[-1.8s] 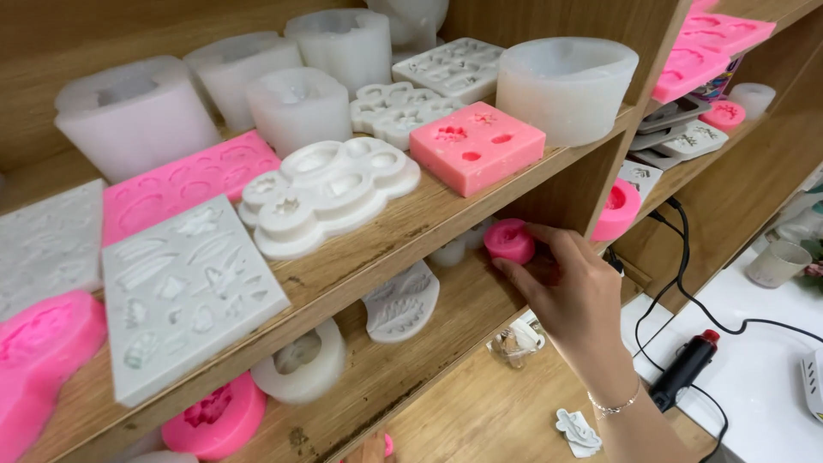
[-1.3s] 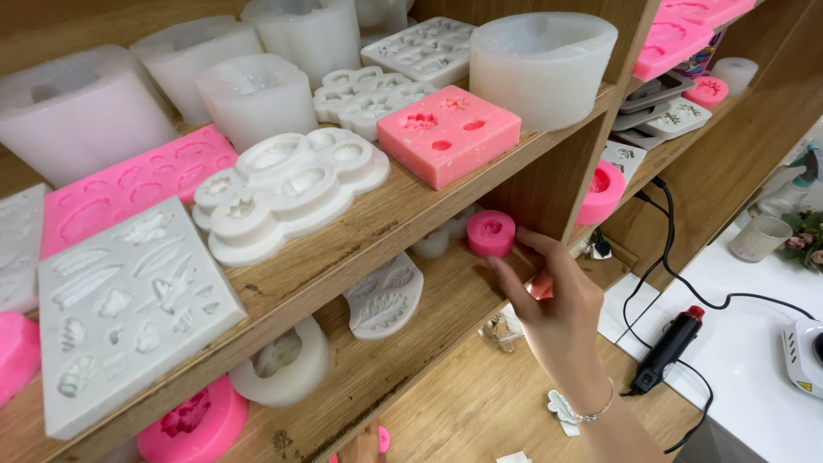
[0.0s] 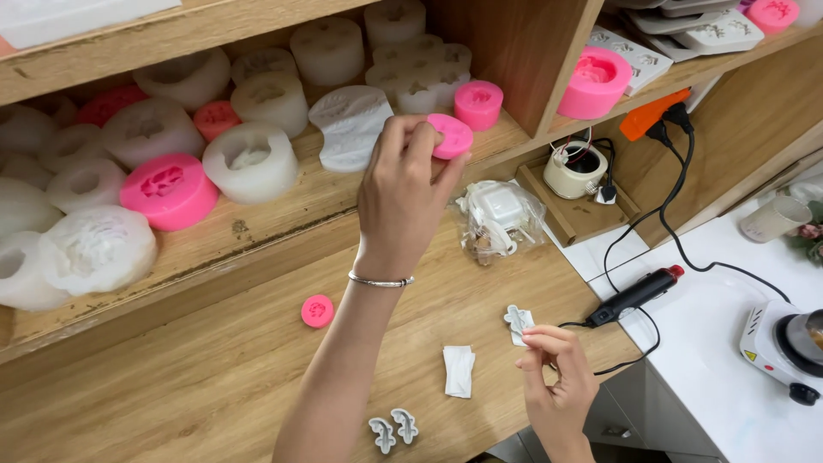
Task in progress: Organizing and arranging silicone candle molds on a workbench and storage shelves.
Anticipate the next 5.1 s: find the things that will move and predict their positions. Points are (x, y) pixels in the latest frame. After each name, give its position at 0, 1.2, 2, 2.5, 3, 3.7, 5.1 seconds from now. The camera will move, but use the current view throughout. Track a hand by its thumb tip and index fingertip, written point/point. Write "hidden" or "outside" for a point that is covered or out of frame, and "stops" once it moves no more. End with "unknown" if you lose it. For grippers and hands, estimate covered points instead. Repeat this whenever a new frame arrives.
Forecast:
flat pink disc mold: (447, 135) (417, 121) stops
round pink flower mold: (318, 311) (318, 311) (292, 293) (322, 340) (272, 287) (306, 174) (346, 129)
flat white leaf mold: (350, 126) (350, 126) (350, 126) (350, 126) (350, 126) (330, 114) (335, 49)
left hand: (466, 157)/(438, 139) (310, 303)/(302, 305) (303, 320)/(280, 275) (327, 345)/(308, 330) (298, 320)/(214, 255) (345, 191)/(266, 149) (381, 147)/(314, 121)
right hand: (529, 344)/(530, 338) (493, 346)/(490, 343) (337, 430)/(355, 380) (356, 422)/(359, 388) (378, 423)/(366, 392) (352, 145)/(328, 89) (372, 40)/(368, 33)

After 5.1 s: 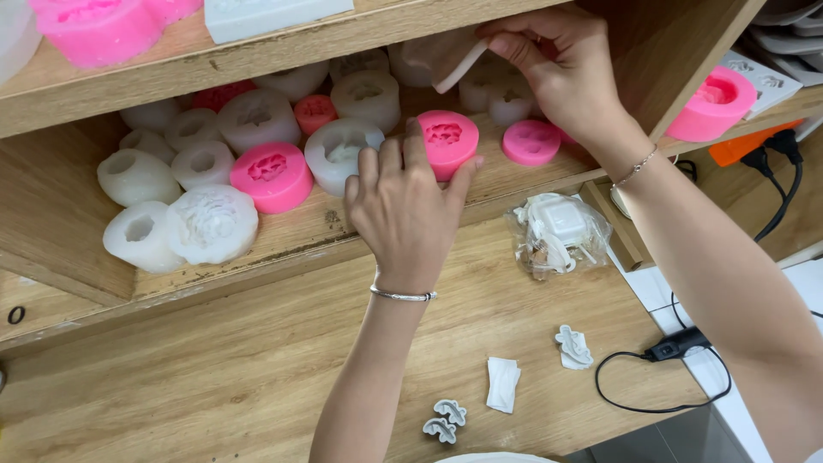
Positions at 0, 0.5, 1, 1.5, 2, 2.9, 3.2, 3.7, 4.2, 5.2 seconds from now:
round pink flower mold: (444, 141) (439, 138) (428, 139) (415, 140) (399, 141) (399, 141) (399, 141) hidden hidden hidden
flat white leaf mold: (444, 58) (421, 71) hidden hidden hidden (395, 98) (395, 98) hidden hidden hidden
grey oak-leaf plunger cutter: (440, 431) (440, 431) (440, 431) (441, 403) (440, 411) (408, 169) (406, 154) hidden hidden hidden
grey oak-leaf plunger cutter: (450, 412) (450, 412) (450, 412) (442, 383) (458, 387) (496, 144) (481, 148) hidden hidden hidden
folded white tissue: (502, 385) (502, 385) (502, 385) (502, 385) (502, 385) (502, 385) (502, 385) (502, 385) (492, 340) (502, 305)
left hand: (479, 164)/(415, 132) (476, 162)/(408, 135) (398, 311)/(389, 301) (424, 415)/(418, 379) (433, 410)/(427, 391) (407, 168)/(353, 180) (430, 150)/(358, 173) (416, 155)/(360, 208) (389, 433)/(387, 435) outside
right hand: (485, 52)/(482, 43) (470, 103)/(454, 90) (504, 265)/(493, 265) (452, 402)/(441, 357) (454, 396)/(458, 364) (465, 185)/(498, 128) (451, 191)/(490, 133) (448, 214)/(512, 169) (494, 362)/(494, 348) (466, 333)/(483, 304)

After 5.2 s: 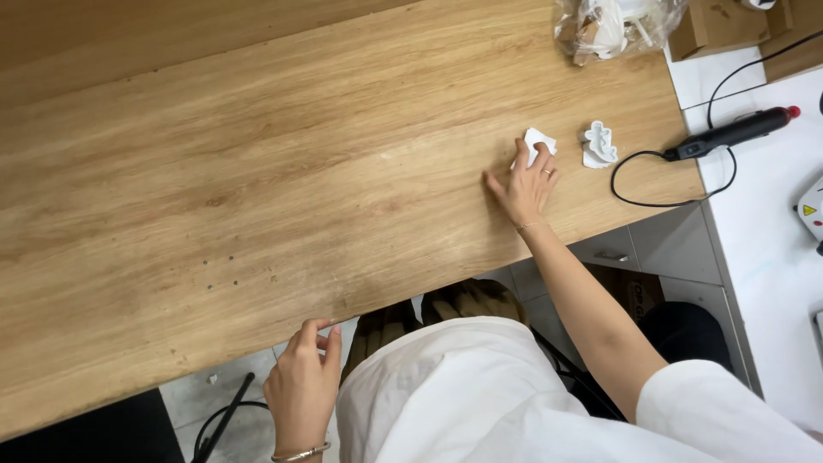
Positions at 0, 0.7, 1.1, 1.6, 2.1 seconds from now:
folded white tissue: (538, 144) (362, 323) (504, 106) (347, 250) hidden
left hand: (336, 330)/(325, 328) (360, 330)/(348, 326) (345, 341)/(332, 335) (339, 345)/(322, 333) (364, 340)/(341, 335)
right hand: (489, 175)/(517, 142) (398, 313)/(373, 303) (500, 149)/(491, 109) (391, 271)/(352, 268) (377, 355)/(374, 354)

